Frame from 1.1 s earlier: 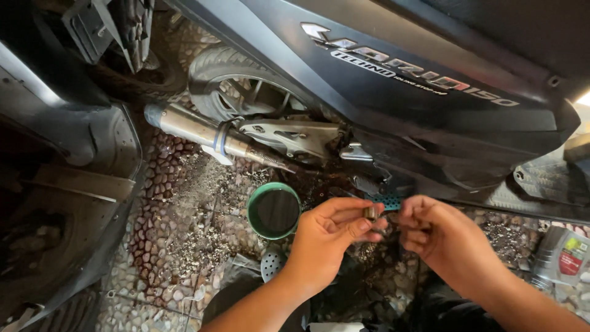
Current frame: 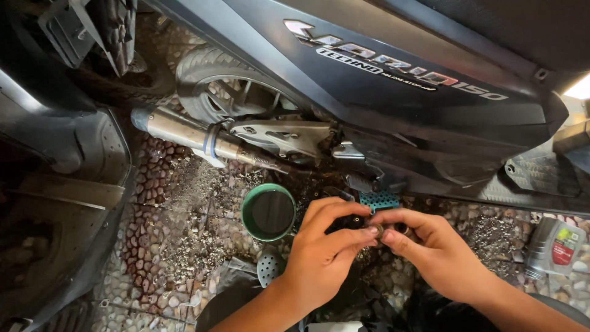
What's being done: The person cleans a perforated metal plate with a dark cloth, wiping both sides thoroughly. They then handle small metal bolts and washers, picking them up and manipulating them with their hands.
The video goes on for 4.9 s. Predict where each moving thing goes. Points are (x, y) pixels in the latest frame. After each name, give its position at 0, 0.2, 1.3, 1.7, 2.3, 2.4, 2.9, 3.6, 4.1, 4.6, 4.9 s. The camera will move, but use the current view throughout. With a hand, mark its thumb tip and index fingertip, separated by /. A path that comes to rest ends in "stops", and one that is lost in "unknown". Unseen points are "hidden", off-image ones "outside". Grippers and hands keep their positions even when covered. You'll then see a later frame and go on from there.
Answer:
small metal bolt: (380, 231) (386, 221) hidden hidden (408, 197) (406, 203) (384, 215) hidden hidden hidden hidden
left hand: (370, 242)/(374, 229) (356, 226)/(353, 229) (353, 217)/(354, 219) (349, 212)/(350, 213) (346, 211)/(351, 201) (346, 210)/(355, 201) (346, 203)/(352, 223) (373, 224)/(385, 227) (369, 218)/(378, 236) (366, 214)/(379, 221) (376, 222)/(386, 226)
right hand: (386, 234)/(372, 225) (395, 230)/(385, 219) (393, 236)/(371, 221) (388, 233)/(363, 217) (398, 205)/(390, 179) (401, 211)/(394, 195) (382, 220)/(381, 213) (379, 233)/(373, 215) (384, 224)/(372, 209) (398, 216)/(392, 217) (389, 228)/(375, 211)

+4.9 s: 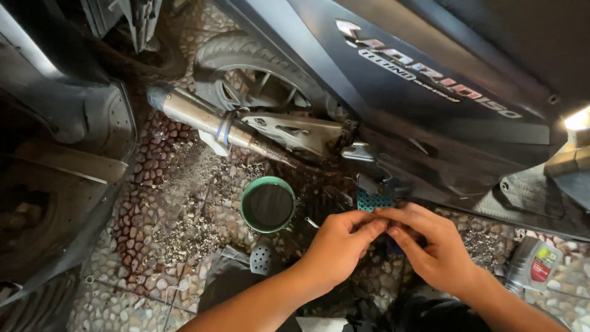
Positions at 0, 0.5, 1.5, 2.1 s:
left hand: (381, 224)/(389, 228) (380, 218)/(380, 217) (365, 193)/(362, 182) (370, 194)/(365, 196)
right hand: (393, 230)/(381, 213) (391, 221)/(389, 208) (381, 182)/(367, 189) (385, 180)/(376, 190)

